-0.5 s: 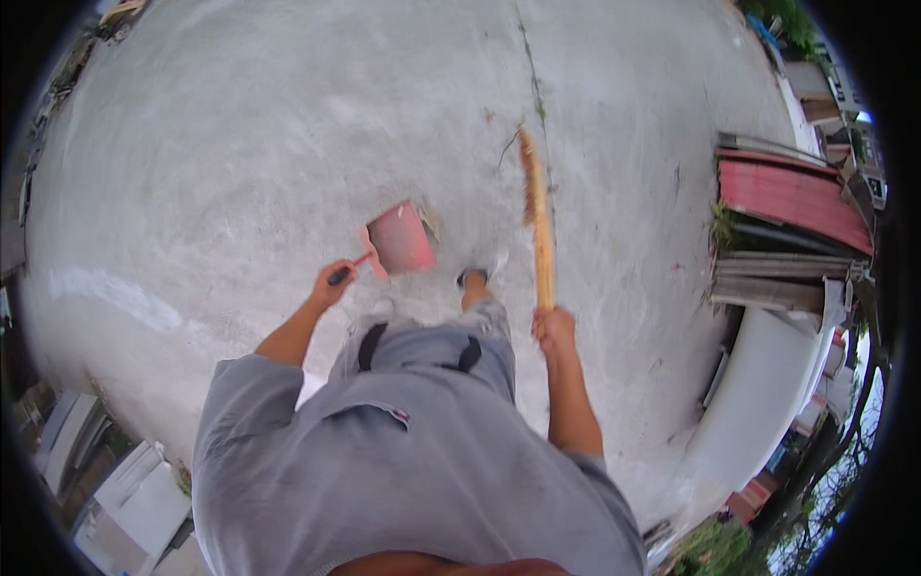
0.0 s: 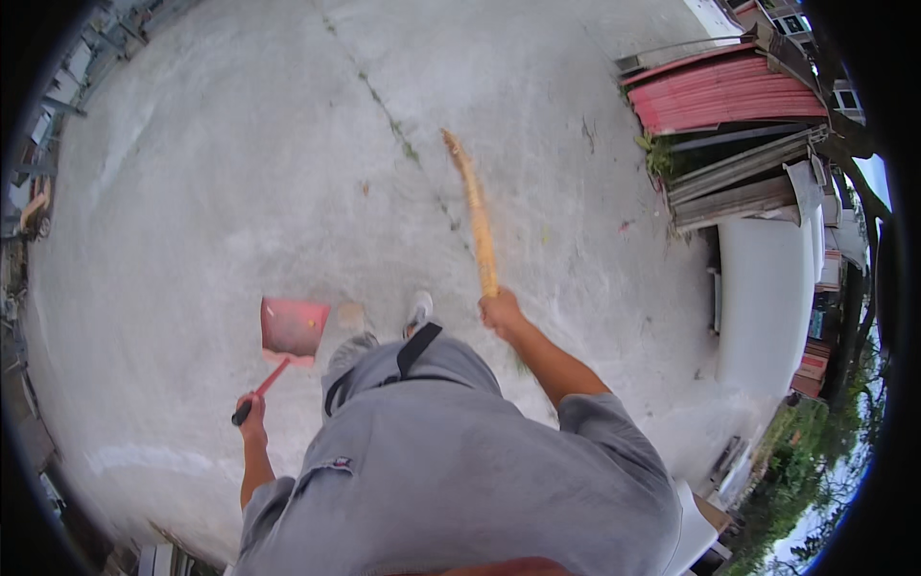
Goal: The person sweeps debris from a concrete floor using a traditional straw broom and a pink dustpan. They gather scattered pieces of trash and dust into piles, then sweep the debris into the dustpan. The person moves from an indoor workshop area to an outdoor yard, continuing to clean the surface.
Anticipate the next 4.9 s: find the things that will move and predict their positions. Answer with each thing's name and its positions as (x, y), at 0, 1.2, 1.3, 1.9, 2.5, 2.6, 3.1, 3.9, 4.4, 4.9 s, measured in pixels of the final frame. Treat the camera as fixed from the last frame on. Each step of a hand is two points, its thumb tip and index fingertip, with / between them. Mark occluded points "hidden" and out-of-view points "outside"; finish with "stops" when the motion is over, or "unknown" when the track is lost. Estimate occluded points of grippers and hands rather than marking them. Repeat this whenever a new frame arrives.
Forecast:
pink long-handled dustpan: (291, 333) (320, 57) (337, 41) outside outside outside outside outside outside outside
straw broom: (473, 202) (545, 168) (530, 148) (607, 16) (580, 47) (572, 43) outside outside outside outside
left hand: (254, 398)/(252, 397) (259, 66)/(257, 67) (280, 47)/(276, 47) outside outside outside outside outside outside outside
right hand: (481, 303)/(483, 298) (527, 173)/(529, 174) (531, 142)/(533, 143) (599, 43)/(601, 45) (585, 52)/(589, 50) (575, 45)/(579, 43) outside outside outside outside

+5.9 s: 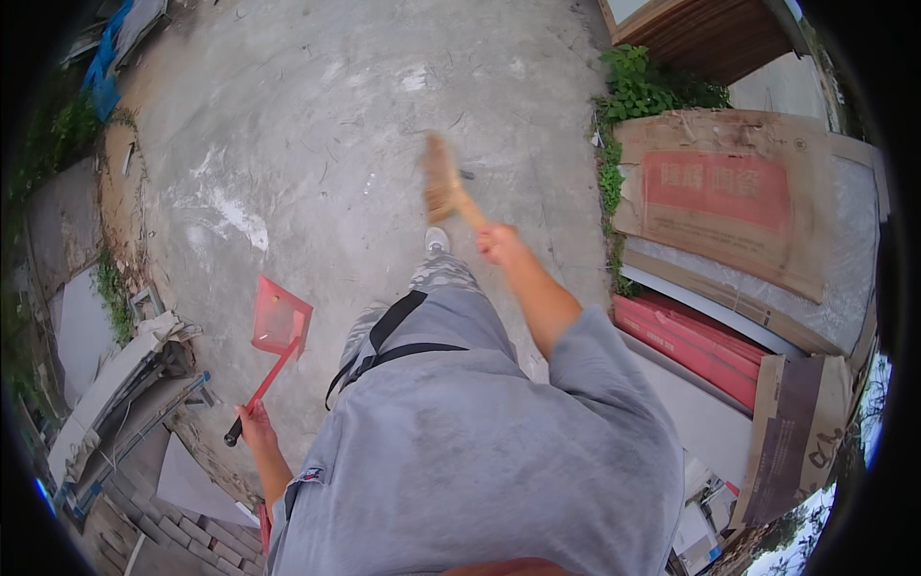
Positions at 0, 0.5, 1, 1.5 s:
pink long-handled dustpan: (281, 323) (272, 273) (226, 243) (221, 223)
straw broom: (450, 187) (446, 124) (289, 158) (513, 49)
left hand: (237, 400)/(246, 397) (230, 339)/(237, 341) (199, 307)/(204, 307) (187, 266)/(193, 269)
right hand: (481, 230)/(484, 229) (456, 184)/(460, 177) (323, 175)/(326, 176) (473, 97)/(479, 96)

